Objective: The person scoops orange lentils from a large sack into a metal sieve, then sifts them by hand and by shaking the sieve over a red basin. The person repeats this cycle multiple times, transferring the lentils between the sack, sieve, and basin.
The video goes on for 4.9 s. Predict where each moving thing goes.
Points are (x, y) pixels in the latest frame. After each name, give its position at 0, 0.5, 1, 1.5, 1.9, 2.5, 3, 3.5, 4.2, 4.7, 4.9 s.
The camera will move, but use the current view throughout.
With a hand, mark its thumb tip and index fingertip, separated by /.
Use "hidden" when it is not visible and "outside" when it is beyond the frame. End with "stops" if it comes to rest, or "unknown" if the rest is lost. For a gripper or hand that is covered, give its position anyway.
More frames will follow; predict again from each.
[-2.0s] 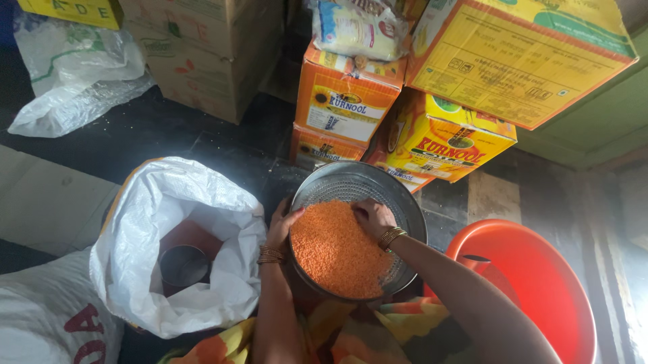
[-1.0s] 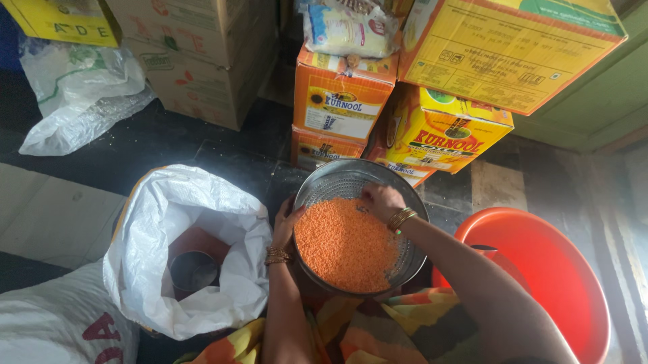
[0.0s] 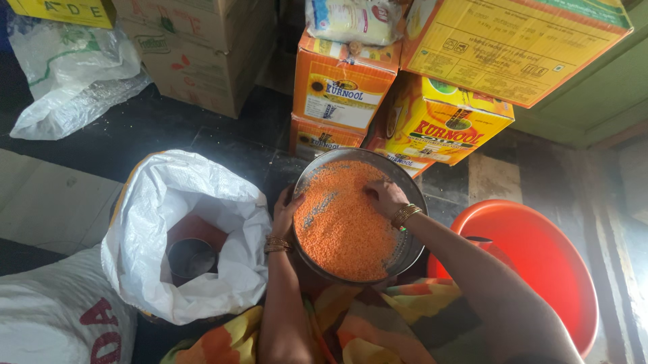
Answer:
right hand: (371, 195)/(367, 190) (359, 219)/(360, 214) (385, 186)/(386, 181) (384, 188)/(377, 178) (334, 229)/(321, 223) (371, 262)/(362, 268) (387, 213)/(379, 207) (332, 271)/(326, 269) (321, 227)/(308, 201) (351, 259)/(347, 253) (384, 212)/(375, 210)

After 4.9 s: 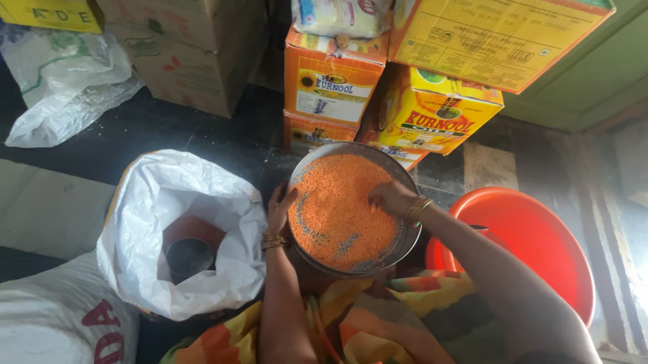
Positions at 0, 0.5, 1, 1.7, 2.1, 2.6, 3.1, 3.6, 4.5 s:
right hand: (378, 202)/(369, 201) (392, 228)/(381, 231) (373, 216)/(367, 211) (375, 204)/(376, 201) (368, 222)/(370, 220) (381, 189)/(377, 184) (360, 226)/(361, 222) (369, 199)/(364, 206) (438, 166)/(442, 166)

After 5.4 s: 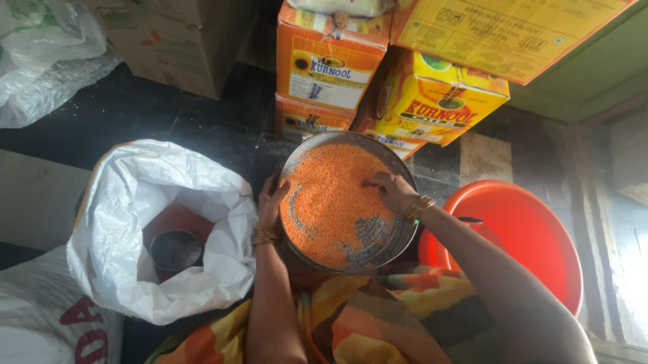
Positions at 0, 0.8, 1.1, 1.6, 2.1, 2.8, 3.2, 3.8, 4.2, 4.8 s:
right hand: (383, 188)/(364, 184) (382, 183)/(365, 166) (391, 199)/(386, 182) (373, 211)/(365, 213) (357, 170)/(351, 157) (318, 225)/(295, 199) (372, 194)/(356, 179) (299, 185)/(285, 171) (366, 234)/(359, 235) (353, 200)/(355, 197)

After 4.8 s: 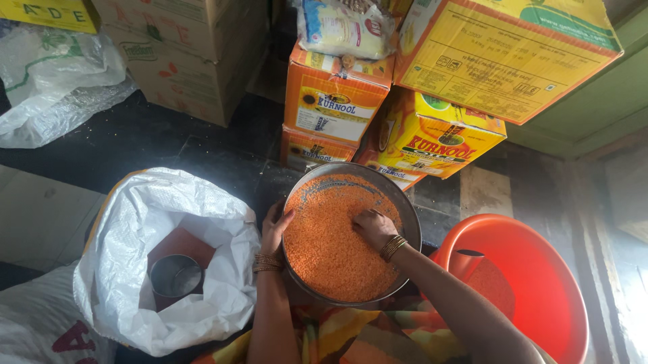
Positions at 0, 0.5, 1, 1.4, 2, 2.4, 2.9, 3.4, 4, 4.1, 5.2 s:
round metal sieve: (351, 234) (350, 234) (351, 235) (350, 233) (354, 233) (348, 228) (447, 200) outside outside outside (381, 228)
left hand: (291, 211)/(287, 198) (294, 213)/(290, 200) (294, 213)/(290, 201) (294, 212)/(290, 200) (295, 213)/(291, 201) (290, 216)/(271, 208) (335, 245)/(318, 231) (354, 293)/(350, 271) (348, 289)/(348, 274) (353, 288)/(352, 271) (183, 253)/(136, 226)
right hand: (354, 228)/(357, 225) (383, 234)/(380, 233) (396, 241)/(388, 236) (458, 203)/(448, 187) (391, 317)/(379, 299) (360, 307)/(361, 297) (464, 291)/(474, 283) outside outside outside (359, 295)/(363, 286)

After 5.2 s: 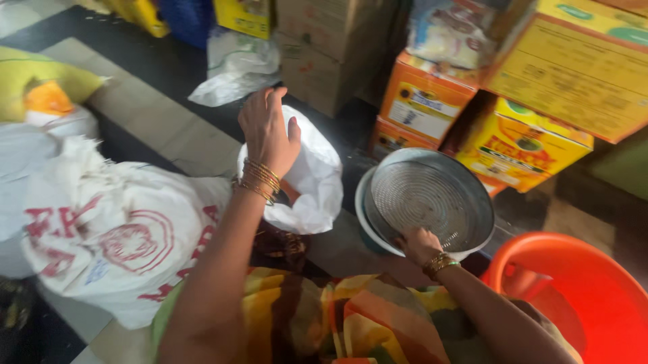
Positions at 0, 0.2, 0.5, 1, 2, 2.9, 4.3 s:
round metal sieve: (429, 204) (423, 202) (409, 201) stops
brown sack with white lining: (291, 184) (291, 184) (282, 183) (271, 215) (288, 216) (287, 202) (274, 163)
steel scoop mug: (268, 195) (268, 195) (268, 195) (268, 195) hidden hidden (317, 173)
left hand: (295, 122)/(283, 90) (263, 138)/(241, 101) (266, 167)/(233, 133) (235, 187)/(223, 151) (255, 176)/(252, 169) (290, 207)/(294, 186) (267, 142)/(264, 116)
right hand: (395, 240)/(401, 238) (384, 239)/(387, 234) (321, 237)/(314, 209) (289, 279)/(286, 273) (254, 220)/(257, 220) (216, 208)/(216, 211) (322, 158)/(321, 164)

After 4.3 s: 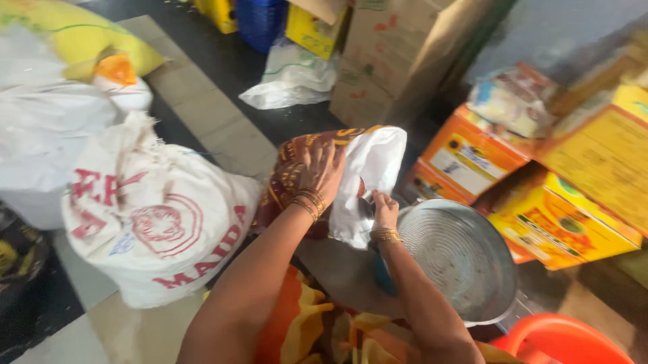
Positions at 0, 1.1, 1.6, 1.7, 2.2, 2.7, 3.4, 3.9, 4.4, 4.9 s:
round metal sieve: (453, 263) (453, 263) (453, 263) (453, 263) (453, 263) (453, 263) (453, 263) (453, 252) (459, 261) (448, 250)
brown sack with white lining: (329, 185) (437, 199) (428, 194) (415, 192) (369, 191) (323, 188) (282, 189) (316, 224) (349, 230) (349, 230)
steel scoop mug: (368, 206) (523, 271) (524, 260) (523, 255) (467, 226) hidden hidden hidden hidden hidden
left hand: (336, 167)/(341, 141) (389, 217)/(399, 210) (391, 220)/(398, 215) (383, 219)/(385, 217) (365, 209)/(360, 211) (333, 205)/(332, 208) (285, 174)/(285, 176) (350, 207)/(354, 202) (420, 240)/(428, 219) (267, 19)/outside
right hand: (376, 192)/(373, 198) (507, 268)/(518, 263) (521, 263)/(535, 262) (524, 257)/(538, 262) (471, 223)/(467, 222) (346, 181)/(341, 167) (428, 264)/(419, 253) (476, 249)/(481, 235) (495, 248)/(516, 235) (491, 248)/(503, 234)

